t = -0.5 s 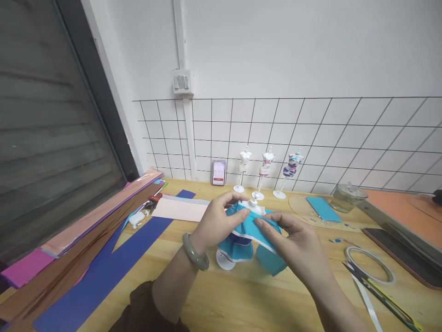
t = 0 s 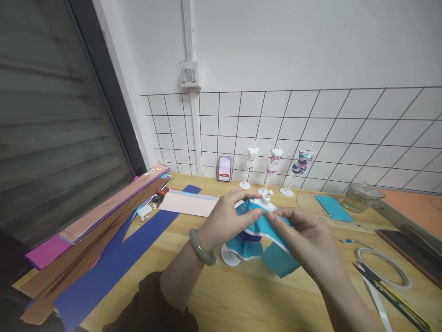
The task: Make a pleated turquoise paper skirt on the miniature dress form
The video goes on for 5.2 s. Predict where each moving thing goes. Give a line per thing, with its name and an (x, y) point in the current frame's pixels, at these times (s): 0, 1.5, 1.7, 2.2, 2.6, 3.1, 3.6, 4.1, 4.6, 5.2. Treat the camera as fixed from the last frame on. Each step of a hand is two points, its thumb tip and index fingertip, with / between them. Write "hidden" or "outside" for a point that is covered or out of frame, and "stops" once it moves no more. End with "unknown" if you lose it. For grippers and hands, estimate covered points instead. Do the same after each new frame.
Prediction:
miniature dress form with turquoise and navy dress: (247, 235) (251, 237) (251, 237) (249, 239) (243, 235) (239, 233) (238, 233) (238, 234) (240, 233) (246, 236)
turquoise paper strip with white edge: (272, 236) (278, 242) (279, 242) (274, 244) (271, 236) (259, 224) (256, 219) (258, 223) (267, 238) (275, 242)
left hand: (262, 211)/(263, 199) (263, 219)/(268, 204) (263, 219)/(267, 205) (267, 214)/(263, 206) (256, 204)/(252, 202) (252, 202)/(252, 194) (250, 201)/(250, 194) (252, 202)/(252, 196) (256, 207)/(257, 196) (263, 215)/(268, 200)
right hand: (267, 214)/(269, 220) (271, 217)/(270, 220) (271, 217)/(270, 220) (269, 217)/(267, 221) (271, 232)/(270, 211) (263, 241)/(248, 232) (257, 238)/(243, 231) (264, 241)/(247, 232) (275, 217)/(274, 209) (265, 217)/(259, 212)

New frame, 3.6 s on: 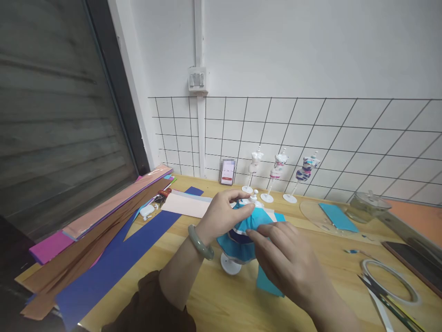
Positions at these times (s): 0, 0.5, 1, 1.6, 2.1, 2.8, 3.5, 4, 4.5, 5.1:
miniature dress form with turquoise and navy dress: (242, 237) (242, 238) (245, 238) (251, 240) (249, 240) (248, 241) (250, 241) stops
turquoise paper strip with white edge: (260, 223) (263, 227) (272, 244) (280, 248) (277, 243) (277, 248) (279, 252) (279, 253) (288, 256) (287, 256)
left hand: (255, 205)/(255, 198) (257, 207)/(256, 200) (261, 211)/(262, 200) (269, 220)/(273, 206) (261, 220)/(269, 207) (261, 221)/(266, 206) (264, 224)/(267, 209) (264, 223)/(267, 209) (270, 232)/(270, 211) (268, 229)/(271, 209)
right hand: (262, 243)/(247, 235) (269, 246)/(252, 236) (280, 223)/(279, 215) (271, 222)/(263, 217) (271, 228)/(279, 233) (273, 229)/(263, 231) (273, 227)/(266, 225) (272, 229)/(268, 229) (277, 232)/(273, 244) (276, 231)/(269, 235)

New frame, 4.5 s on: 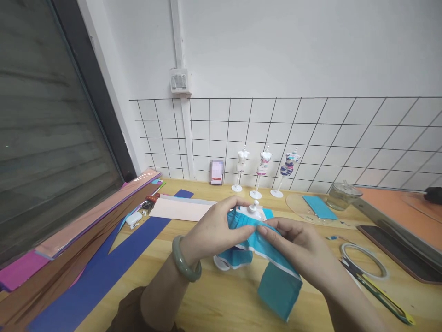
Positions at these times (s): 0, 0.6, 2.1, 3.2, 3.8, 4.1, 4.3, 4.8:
turquoise paper strip with white edge: (270, 250) (269, 250) (266, 250) (262, 243) (270, 252) (268, 251) stops
right hand: (258, 228)/(257, 240) (257, 228)/(253, 231) (257, 225)/(263, 224) (261, 227)/(258, 239) (260, 229)/(250, 231) (257, 231)/(249, 233) (258, 233)/(249, 235) (258, 233)/(251, 236)

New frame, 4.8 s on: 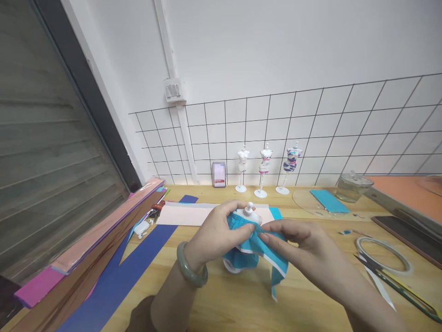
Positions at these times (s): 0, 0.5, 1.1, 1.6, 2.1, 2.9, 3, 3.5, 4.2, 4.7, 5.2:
miniature dress form with turquoise and navy dress: (241, 244) (242, 245) (244, 246) (244, 247) (238, 242) (233, 251) (233, 251) (235, 247) (240, 257) stops
turquoise paper strip with white edge: (271, 253) (270, 249) (266, 245) (266, 246) (264, 229) (246, 223) (246, 224) (244, 226) (258, 248) (263, 254) (269, 256)
left hand: (253, 227)/(254, 211) (254, 229)/(257, 212) (255, 231)/(261, 215) (263, 227)/(259, 216) (252, 215)/(249, 202) (241, 208)/(243, 211) (241, 208)/(242, 211) (247, 210)/(247, 202) (253, 232)/(257, 213) (259, 240)/(258, 217) (261, 242)/(260, 217)
right hand: (259, 234)/(254, 238) (260, 228)/(263, 238) (260, 229)/(268, 238) (258, 229)/(267, 236) (266, 229)/(263, 217) (269, 251)/(244, 239) (265, 252)/(243, 244) (254, 245)/(245, 246) (259, 232)/(253, 225) (259, 240)/(272, 249) (262, 234)/(271, 249)

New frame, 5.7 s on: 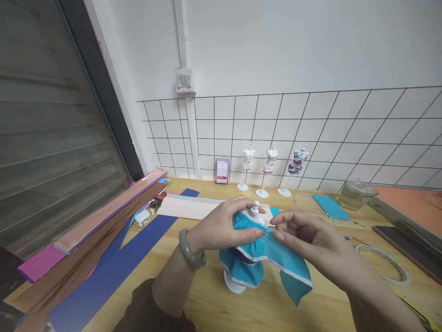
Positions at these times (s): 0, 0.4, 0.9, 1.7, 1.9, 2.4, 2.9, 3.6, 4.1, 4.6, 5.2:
left hand: (266, 236)/(266, 214) (263, 232)/(265, 213) (262, 232)/(267, 213) (268, 235)/(267, 218) (270, 232)/(265, 220) (265, 231)/(263, 217) (262, 233)/(265, 208) (262, 240)/(269, 211) (260, 238)/(260, 203) (258, 235)/(254, 211) (259, 232)/(262, 208)
right hand: (275, 231)/(269, 227) (271, 240)/(262, 241) (271, 240)/(262, 242) (270, 231)/(270, 241) (268, 231)/(268, 240) (270, 235)/(268, 243) (271, 232)/(266, 240) (266, 234)/(261, 237) (266, 233)/(263, 236) (266, 233)/(263, 238) (270, 234)/(268, 245)

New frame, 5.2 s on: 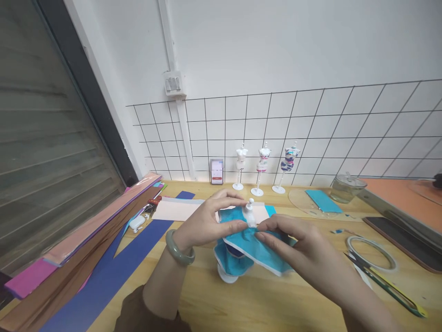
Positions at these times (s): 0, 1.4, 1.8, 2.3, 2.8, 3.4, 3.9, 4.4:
miniature dress form with turquoise and navy dress: (238, 247) (238, 239) (238, 239) (238, 236) (239, 233) stops
turquoise paper strip with white edge: (263, 250) (263, 247) (263, 247) (261, 245) (262, 241) (266, 244) (266, 239) (266, 239)
left hand: (249, 231)/(252, 207) (252, 231)/(260, 203) (252, 231)/(259, 203) (249, 220)/(260, 202) (250, 220)/(259, 201) (250, 219)/(261, 204) (251, 221)/(263, 207) (253, 225)/(263, 208)
right hand: (259, 233)/(258, 243) (259, 230)/(252, 233) (259, 226)/(255, 232) (256, 225)/(254, 229) (259, 223)/(256, 225) (261, 227)/(252, 226) (261, 222)/(258, 224) (260, 222)/(263, 225)

